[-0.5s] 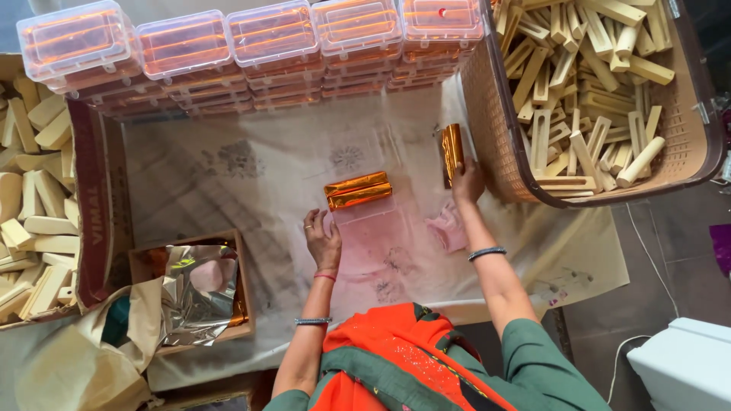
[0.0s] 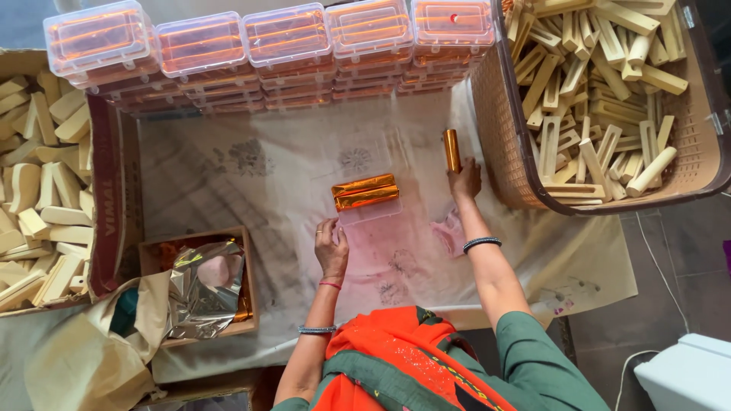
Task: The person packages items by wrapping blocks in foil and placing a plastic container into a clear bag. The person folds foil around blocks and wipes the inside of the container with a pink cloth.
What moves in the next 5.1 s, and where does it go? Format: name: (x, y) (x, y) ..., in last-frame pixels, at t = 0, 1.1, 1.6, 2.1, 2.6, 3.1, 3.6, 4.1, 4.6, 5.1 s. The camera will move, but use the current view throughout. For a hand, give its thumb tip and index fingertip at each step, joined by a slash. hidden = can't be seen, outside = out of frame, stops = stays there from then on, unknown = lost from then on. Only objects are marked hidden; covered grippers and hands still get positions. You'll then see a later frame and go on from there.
orange foil-wrapped block: (451, 151) (368, 228) (370, 225) (362, 213) (363, 212) (365, 209) (364, 207) (362, 206) (365, 207) (367, 211)
left hand: (340, 228)/(337, 218) (375, 231)/(377, 228) (365, 234)/(364, 226) (339, 227)/(330, 211) (343, 227)/(341, 216) (341, 230)/(341, 214) (340, 230)/(340, 213) (340, 230)/(340, 213) (341, 229)/(341, 209) (347, 224)/(336, 204)
right hand: (449, 169)/(465, 160) (379, 248)/(381, 228) (388, 237)/(386, 222) (378, 210)/(370, 204) (386, 216)/(382, 198) (397, 207)/(400, 197) (395, 202)/(398, 196) (391, 204)/(390, 198) (392, 202)/(391, 196) (396, 199)/(392, 190)

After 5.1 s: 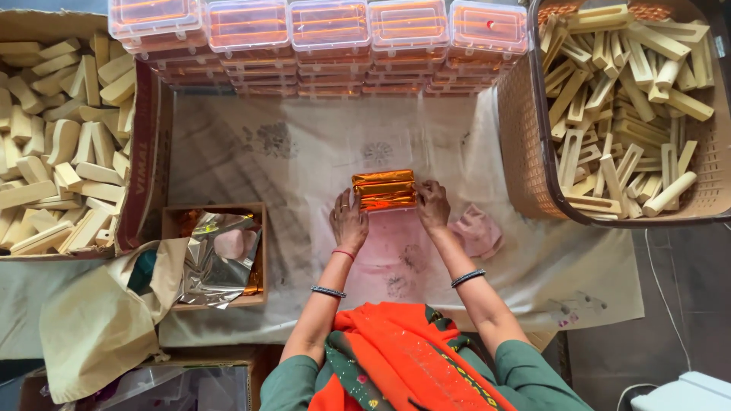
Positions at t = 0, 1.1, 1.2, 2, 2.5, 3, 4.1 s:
left hand: (367, 213)/(358, 192) (369, 199)/(357, 176) (368, 199)/(356, 176) (336, 187)/(341, 179) (356, 197)/(347, 190) (354, 205)/(355, 203) (366, 221)/(354, 201)
right hand: (417, 193)/(413, 184) (404, 189)/(411, 168) (406, 189)/(412, 168) (420, 137)/(413, 140) (404, 190)/(414, 171) (408, 200)/(410, 189) (412, 209)/(413, 200)

